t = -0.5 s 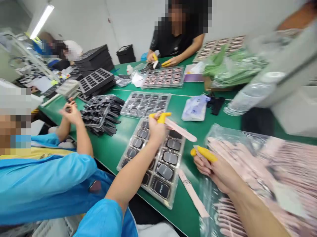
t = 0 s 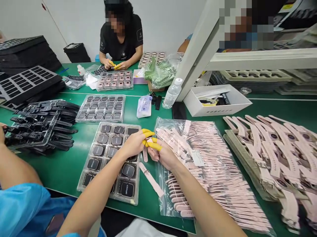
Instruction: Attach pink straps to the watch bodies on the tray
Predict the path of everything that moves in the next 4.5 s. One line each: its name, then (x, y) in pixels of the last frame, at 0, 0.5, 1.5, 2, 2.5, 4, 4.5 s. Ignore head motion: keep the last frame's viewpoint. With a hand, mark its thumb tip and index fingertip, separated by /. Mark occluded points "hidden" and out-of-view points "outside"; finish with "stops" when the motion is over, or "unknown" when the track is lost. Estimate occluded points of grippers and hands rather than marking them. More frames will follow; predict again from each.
pink smartwatch body: (148, 138) (146, 137) (140, 131) (136, 128) (135, 131) stops
pink strap with holes: (145, 153) (145, 154) (145, 157) (130, 146) (127, 126) (121, 122) (121, 122)
pink strap with black marking: (151, 179) (151, 179) (151, 179) (151, 179) (151, 179) (143, 156) (141, 159)
left hand: (144, 140)/(156, 135) (144, 139)/(153, 135) (148, 145)/(150, 141) (134, 131)/(139, 126) (123, 124)/(127, 123) (118, 128)/(117, 127) (132, 125)/(130, 125)
right hand: (147, 141)/(149, 146) (150, 139)/(153, 144) (149, 141)/(157, 148) (147, 139)/(149, 143) (148, 138)/(145, 137) (158, 149)/(157, 148) (136, 163)/(142, 156)

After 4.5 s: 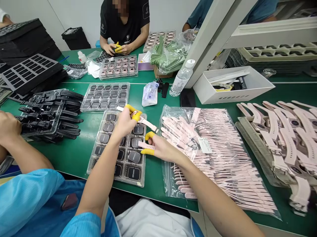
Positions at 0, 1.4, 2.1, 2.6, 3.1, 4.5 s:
pink smartwatch body: (133, 115) (154, 125) (153, 126) (153, 125) stops
pink strap with black marking: (147, 146) (162, 128) (160, 128) (161, 126) (161, 126) (156, 138)
pink strap with buckle: hidden (162, 146) (163, 147) (162, 146) (162, 146) (158, 127)
left hand: (137, 113)/(135, 113) (153, 126)/(160, 120) (152, 128)/(158, 125) (151, 126)/(158, 124) (150, 127)/(157, 125) (153, 124)/(162, 120)
right hand: (142, 150)/(148, 143) (160, 124)/(162, 131) (159, 124)/(161, 132) (160, 124)/(159, 129) stops

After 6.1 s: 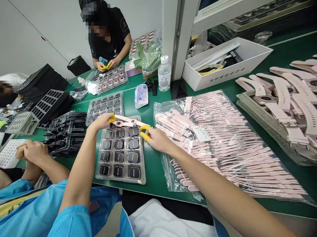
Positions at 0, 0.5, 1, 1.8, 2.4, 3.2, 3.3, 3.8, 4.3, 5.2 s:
pink smartwatch body: hidden hidden hidden hidden hidden hidden hidden (119, 120) (127, 122) (120, 124)
pink strap with holes: hidden hidden hidden hidden hidden hidden hidden hidden (158, 131) (150, 119)
clear plastic bag of pink straps: (213, 146) (213, 146) (207, 148) (196, 150) (191, 153) (184, 134) (184, 134) (157, 134) stops
left hand: (112, 121)/(114, 121) (111, 126)/(111, 125) (113, 127)/(111, 124) (112, 126)/(112, 123) (111, 126)/(111, 124) (109, 125)/(110, 123) (108, 126)/(110, 124) (123, 119)/(124, 118) (132, 121)/(133, 120) (124, 124)/(124, 124)
right hand: (141, 134)/(143, 137) (148, 129)/(147, 119) unknown

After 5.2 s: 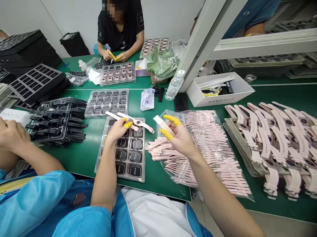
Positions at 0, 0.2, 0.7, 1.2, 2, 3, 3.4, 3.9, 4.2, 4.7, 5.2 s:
pink smartwatch body: (126, 122) (131, 122) (145, 126) (149, 131) (148, 129) (139, 121) (149, 129) (151, 129) (149, 129) (149, 129) (138, 123)
pink strap with holes: (162, 124) (154, 129) (149, 132) (152, 134) hidden (145, 137) (152, 143) (152, 144) (152, 143) (150, 143) (129, 115)
pink strap with buckle: hidden hidden (152, 144) (158, 148) hidden (150, 125) hidden hidden hidden hidden (150, 125)
left hand: (131, 123)/(130, 123) (136, 123)/(135, 121) (146, 129)/(150, 123) (146, 134)/(155, 128) (148, 132)/(153, 128) (142, 122)/(142, 118) (146, 130)/(155, 125) (148, 131)/(155, 124) (149, 132)/(154, 127) (148, 131)/(156, 125) (125, 123)/(129, 122)
right hand: (160, 130)/(161, 120) (149, 129)/(150, 129) (151, 131)/(152, 138) (150, 131)/(151, 137) (152, 127)/(153, 133) (153, 128)/(153, 131) (151, 131)/(152, 134) (153, 129)/(154, 132) (151, 130)/(153, 133) (154, 129)/(153, 132) (152, 132)/(157, 135)

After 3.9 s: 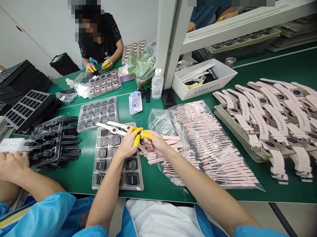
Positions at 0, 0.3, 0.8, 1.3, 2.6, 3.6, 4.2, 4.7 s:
pink smartwatch body: (140, 134) (139, 135) (138, 135) (127, 131) (128, 128) stops
pink smartwatch body: hidden hidden hidden hidden hidden (125, 133) (139, 134) (139, 134)
pink strap with holes: (143, 149) (143, 149) (141, 149) (117, 125) stops
left hand: (138, 137)/(144, 129) (139, 137)/(144, 132) (138, 137)/(144, 130) (114, 133)/(118, 131) (118, 138)/(118, 137) (129, 133)/(128, 133) (140, 137)/(144, 129) (138, 137)/(144, 130)
right hand: (140, 134)/(144, 137) (139, 136)/(143, 137) (140, 134)/(143, 137) (141, 137)/(148, 139) (155, 136)/(155, 137) (151, 139)/(152, 137) (141, 139)/(144, 143) (142, 139)/(146, 142)

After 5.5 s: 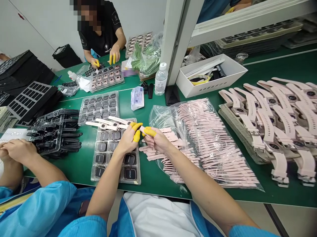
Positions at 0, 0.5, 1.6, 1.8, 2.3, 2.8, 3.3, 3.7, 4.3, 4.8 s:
pink smartwatch body: (139, 129) (139, 130) (106, 123) (129, 125) (138, 130) (139, 131) (136, 130) (134, 129) (125, 133) (126, 132)
pink strap with holes: hidden hidden (123, 132) (137, 139) (142, 145) (142, 146) (137, 147) (133, 148) (116, 131) (118, 128)
pink strap with buckle: hidden hidden hidden (138, 128) (142, 131) (143, 132) (143, 130) (142, 129) (134, 135) (137, 135)
left hand: (139, 131)/(143, 124) (138, 132)/(143, 127) (112, 119)/(111, 119) (130, 125)/(129, 121) (137, 132)/(144, 125) (140, 133)/(145, 128) (139, 136)/(144, 129) (134, 131)/(134, 119) (115, 130)/(117, 131) (117, 128)/(119, 128)
right hand: (143, 129)/(146, 134) (142, 130)/(146, 135) (137, 138)/(142, 143) (140, 133)/(143, 135) (140, 134)/(144, 135) (142, 132)/(145, 134) (140, 133)/(143, 134) (139, 131)/(141, 133) (138, 135)/(138, 136) (140, 139)/(141, 138)

